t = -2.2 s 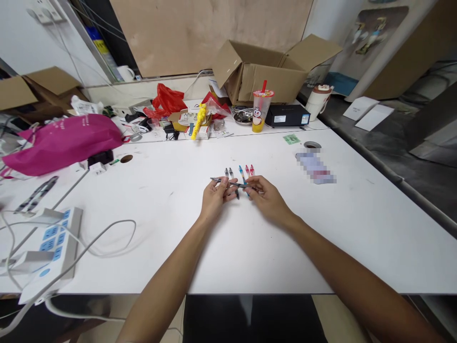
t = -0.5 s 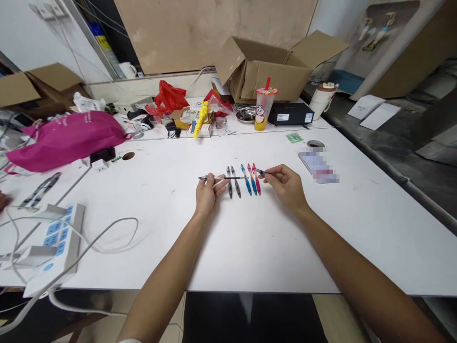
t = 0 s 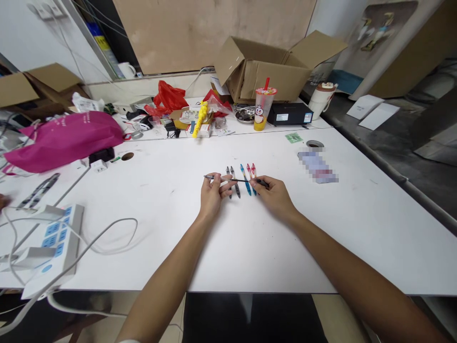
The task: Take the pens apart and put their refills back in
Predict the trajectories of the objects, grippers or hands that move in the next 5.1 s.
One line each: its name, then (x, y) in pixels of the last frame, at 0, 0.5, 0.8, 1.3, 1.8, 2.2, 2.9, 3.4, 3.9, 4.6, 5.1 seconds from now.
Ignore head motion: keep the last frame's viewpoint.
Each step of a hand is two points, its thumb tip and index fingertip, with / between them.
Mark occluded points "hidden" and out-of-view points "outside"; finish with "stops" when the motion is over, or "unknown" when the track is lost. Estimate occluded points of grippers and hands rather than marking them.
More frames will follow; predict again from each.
black gel pen: (226, 179) (212, 177) (217, 176) (230, 182) (225, 180) (228, 181) (225, 179) (232, 181) stops
left hand: (221, 172)/(219, 177) (205, 172)/(208, 173) (211, 171)/(213, 174) (226, 174)/(224, 178) (219, 173)/(218, 176) (223, 174)/(221, 177) (220, 173)/(217, 175) (228, 175)/(224, 177) stops
right hand: (250, 182)/(249, 184) (256, 177)/(256, 181) (255, 178)/(255, 181) (248, 186)/(249, 187) (252, 185)/(249, 181) (250, 188)/(245, 184) (250, 186)/(249, 182) (249, 188)/(245, 182) (248, 188)/(247, 187) (248, 187)/(249, 194) (246, 189)/(248, 196)

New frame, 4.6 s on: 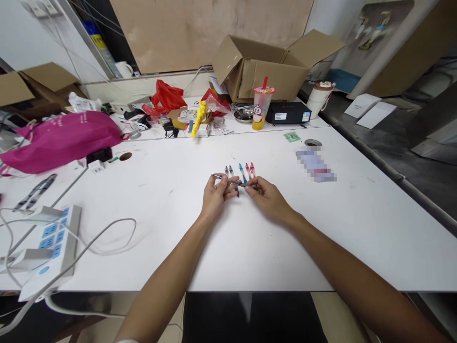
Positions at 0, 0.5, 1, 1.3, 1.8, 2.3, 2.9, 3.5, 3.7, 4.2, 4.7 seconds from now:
left hand: (229, 175)/(226, 178) (229, 176)/(226, 178) (230, 178)/(224, 169) (226, 176)/(219, 167) (227, 176)/(215, 165) (226, 179)/(228, 179) (228, 179)/(230, 180) (223, 176)/(223, 176) (220, 173)/(221, 176) (227, 173)/(227, 179) (227, 173)/(227, 179)
right hand: (247, 186)/(248, 193) (245, 188)/(246, 195) (245, 187)/(240, 202) (251, 184)/(244, 190) (239, 209)/(229, 201) (244, 196)/(239, 192) (239, 196)/(231, 190) (246, 187)/(240, 181) (246, 191)/(241, 189) (244, 191)/(242, 200) (247, 187)/(246, 180)

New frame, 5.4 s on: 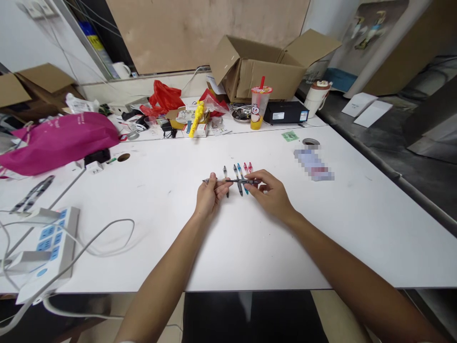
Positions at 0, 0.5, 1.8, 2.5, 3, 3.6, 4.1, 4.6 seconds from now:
black gel pen: (227, 181) (217, 178) (222, 178) (220, 178) (225, 180) (231, 182) stops
left hand: (214, 173)/(225, 180) (208, 171)/(218, 176) (218, 171)/(219, 174) (216, 171)/(215, 175) (222, 172)/(220, 176) (228, 175)/(225, 179) stops
right hand: (247, 185)/(245, 181) (263, 170)/(263, 170) (249, 180)/(249, 182) (250, 184)/(246, 179) (249, 187)/(243, 182) (245, 189)/(245, 187) (246, 186)/(246, 187) (245, 187)/(244, 193)

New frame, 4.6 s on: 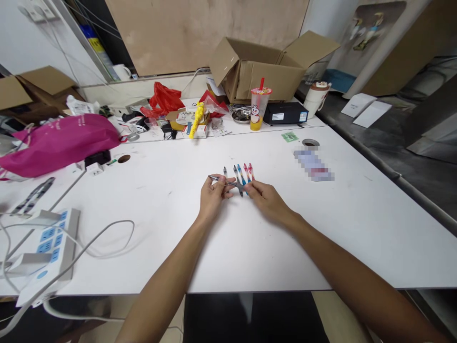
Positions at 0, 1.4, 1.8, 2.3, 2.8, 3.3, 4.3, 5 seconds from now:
black gel pen: (230, 183) (225, 190) (229, 193) (234, 185) stops
black gel pen: (226, 179) (226, 179) (226, 179) (215, 183) (216, 181) (228, 184) stops
left hand: (225, 175)/(222, 179) (224, 177)/(205, 164) (222, 177)/(217, 169) (218, 188)/(218, 188) (221, 182)/(218, 177) (226, 176)/(226, 174) (223, 174)/(222, 179) (214, 175)/(222, 180)
right hand: (245, 187)/(243, 194) (237, 214)/(224, 196) (237, 210)/(227, 199) (238, 202)/(230, 195) (238, 198)/(230, 190) (241, 187)/(250, 201) (242, 189)/(242, 180) (246, 186)/(244, 182)

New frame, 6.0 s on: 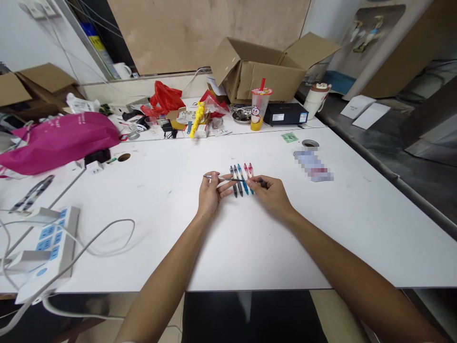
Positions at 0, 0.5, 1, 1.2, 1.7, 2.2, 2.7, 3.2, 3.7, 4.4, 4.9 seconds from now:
black gel pen: (224, 178) (210, 175) (227, 180) (225, 179) (225, 179) (234, 183) (234, 182) (234, 183) (233, 183) (227, 185) (225, 190)
left hand: (217, 171)/(218, 176) (204, 169)/(207, 173) (222, 173)/(222, 177) (220, 171)/(220, 177) (219, 172)/(219, 177) (230, 176)/(229, 178) (227, 175)/(224, 179) (227, 175)/(226, 178) (228, 175)/(224, 178) (221, 174)/(212, 168) (223, 177)/(218, 172)
right hand: (248, 182)/(247, 185) (255, 177)/(254, 181) (248, 183)/(248, 187) (257, 175)/(248, 182) (249, 186)/(246, 183) (248, 184)/(246, 192) (246, 185)/(248, 191) (245, 187)/(245, 194) (245, 186)/(243, 200) (250, 181)/(243, 189) (254, 183)/(251, 183)

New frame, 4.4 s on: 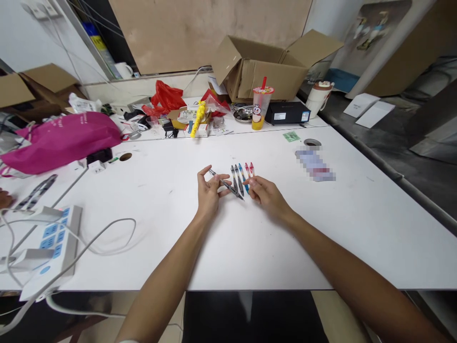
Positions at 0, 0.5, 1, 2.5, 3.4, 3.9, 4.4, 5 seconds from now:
red gel pen: (253, 173) (253, 173) (257, 178) (233, 182) (233, 180) (226, 179) (216, 176) (214, 176)
left hand: (221, 174)/(212, 168) (223, 177)/(219, 172) (224, 180)/(222, 178) (228, 176)/(228, 178) (226, 176)/(228, 179) (214, 176)/(217, 178) (210, 173)/(212, 176) (209, 174)/(212, 176)
right hand: (250, 181)/(244, 188) (255, 183)/(252, 182) (258, 186)/(262, 193) (245, 189)/(249, 200) (247, 185)/(247, 179) (253, 181)/(251, 178) (264, 173)/(261, 170) (252, 180)/(254, 187)

